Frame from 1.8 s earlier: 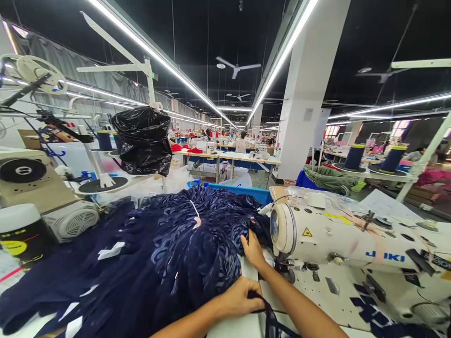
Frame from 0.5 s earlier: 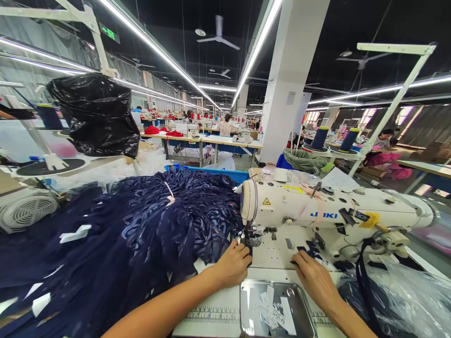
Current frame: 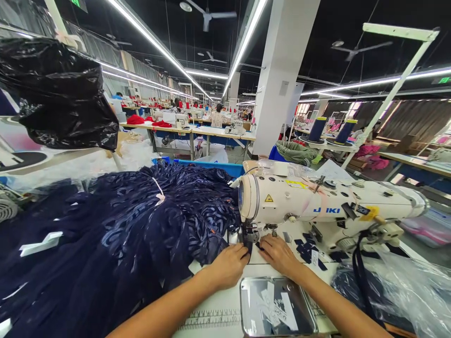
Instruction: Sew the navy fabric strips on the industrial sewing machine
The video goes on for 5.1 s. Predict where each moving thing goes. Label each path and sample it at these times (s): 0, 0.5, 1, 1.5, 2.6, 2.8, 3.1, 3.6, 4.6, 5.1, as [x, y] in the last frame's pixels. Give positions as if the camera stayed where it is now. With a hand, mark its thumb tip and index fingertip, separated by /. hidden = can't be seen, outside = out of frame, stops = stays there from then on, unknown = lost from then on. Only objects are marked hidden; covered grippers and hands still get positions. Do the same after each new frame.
navy fabric strip: [246, 245] [245, 248] [246, 242] [246, 243] [246, 235] stops
small navy fabric tab: [259, 245] [250, 242] [250, 241] [248, 243] [249, 236] stops
left hand: [241, 266]/[250, 259] [243, 268]/[248, 260] [241, 264]/[247, 262] [241, 263]/[247, 260] [246, 252]/[250, 247] [247, 251]/[250, 246] [245, 253]/[250, 251] [238, 245]/[245, 242] [235, 252]/[246, 243] [234, 241]/[245, 240]
right hand: [261, 248]/[260, 251] [252, 242]/[248, 246] [251, 241]/[252, 245] [254, 248]/[247, 249] [260, 242]/[248, 236] [260, 241]/[248, 235] [258, 241]/[248, 235] [254, 245]/[246, 241] [255, 245]/[247, 242] [254, 239]/[248, 236]

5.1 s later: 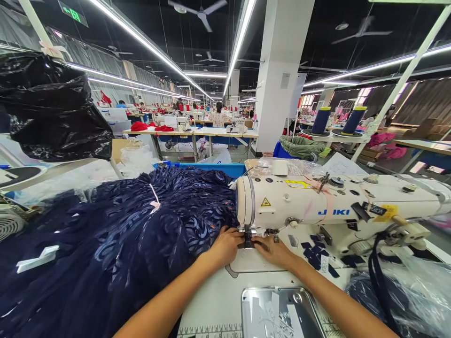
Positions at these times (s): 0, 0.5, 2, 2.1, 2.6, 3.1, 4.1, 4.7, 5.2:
navy fabric strip: hidden hidden hidden hidden [202, 279] [217, 268] [228, 242] [228, 253] [232, 252]
small navy fabric tab: hidden hidden hidden hidden hidden hidden [307, 252] [252, 247] [254, 249]
left hand: [235, 246]/[247, 245] [236, 243]/[236, 236] [240, 244]/[241, 238] [235, 253]/[238, 246] [195, 264]/[203, 260] [218, 260]/[218, 267] [246, 256]/[253, 261] [246, 274]/[254, 265] [247, 274]/[251, 269]

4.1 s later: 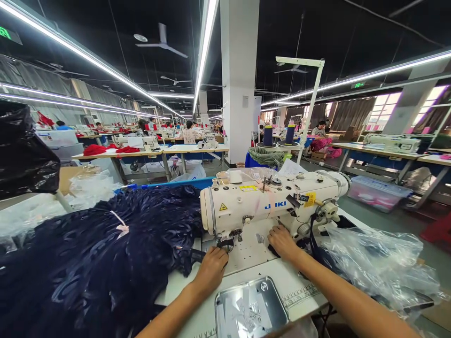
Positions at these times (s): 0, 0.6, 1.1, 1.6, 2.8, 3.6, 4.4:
navy fabric strip: [201, 256] [202, 268] [206, 266] [205, 265] [204, 259] [213, 252] [213, 250]
small navy fabric tab: [272, 248] [226, 255] [227, 257] [225, 259] [224, 249] stops
left hand: [219, 265]/[226, 269] [220, 283]/[228, 272] [221, 283]/[225, 277] [217, 282]/[225, 277] [222, 267]/[227, 260] [210, 264]/[218, 261] [212, 268]/[221, 260]
right hand: [272, 238]/[271, 241] [230, 253]/[228, 258] [228, 254]/[229, 260] [230, 260]/[225, 262] [236, 251]/[223, 250] [229, 257]/[222, 256] [229, 258]/[222, 258]

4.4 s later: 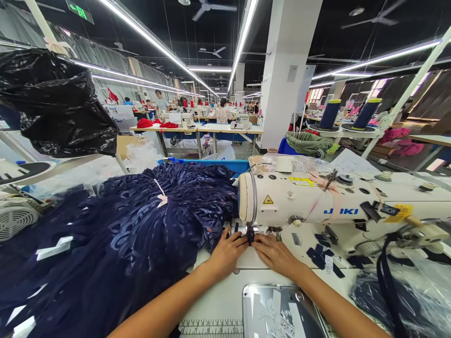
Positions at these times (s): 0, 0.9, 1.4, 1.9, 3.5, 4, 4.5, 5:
left hand: [239, 252]/[249, 247] [235, 242]/[248, 240] [235, 239]/[236, 234] [238, 234]/[242, 228] outside unknown
right hand: [259, 249]/[251, 246] [258, 241]/[252, 236] [258, 231]/[255, 232] unknown

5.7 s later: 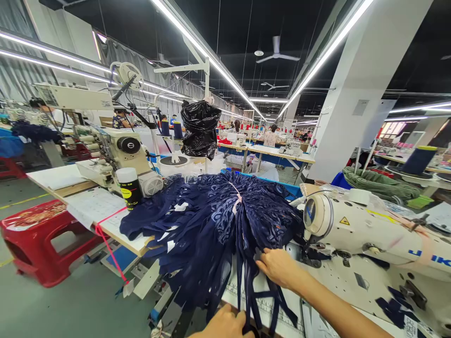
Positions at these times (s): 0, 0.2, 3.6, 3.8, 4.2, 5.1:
navy fabric strip: [249, 291] [250, 289] hidden hidden [295, 261] [309, 246]
small navy fabric tab: hidden hidden hidden hidden [354, 283] [319, 259]
right hand: [258, 259]/[265, 266] [268, 274]/[264, 278] [334, 275]/[329, 269] [387, 292]/[381, 296] [362, 289]/[356, 293] [326, 265]/[321, 270]

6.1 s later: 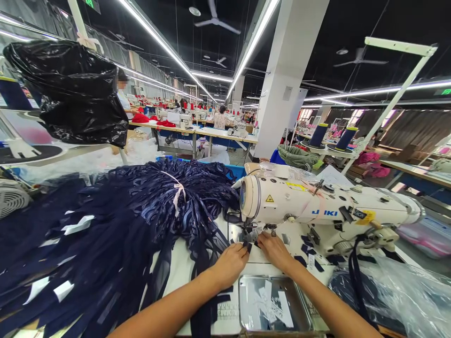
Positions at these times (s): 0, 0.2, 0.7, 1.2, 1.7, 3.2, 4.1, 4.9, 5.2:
navy fabric strip: [246, 244] [246, 244] [247, 242] [246, 242] [246, 234] stops
small navy fabric tab: [256, 241] [251, 241] [250, 241] [249, 244] [249, 237] stops
left hand: [244, 260]/[248, 258] [244, 261]/[248, 258] [243, 261]/[247, 260] [243, 259]/[247, 258] [245, 253]/[250, 251] [237, 245]/[243, 247] [237, 247]/[246, 241] [235, 241]/[245, 238] [236, 237]/[244, 234]
right hand: [260, 241]/[258, 246] [253, 239]/[251, 244] [251, 240]/[252, 246] [254, 247]/[247, 247] [258, 242]/[248, 239] [254, 242]/[247, 239] [254, 243]/[247, 242] [254, 242]/[247, 237] [253, 230]/[247, 230]

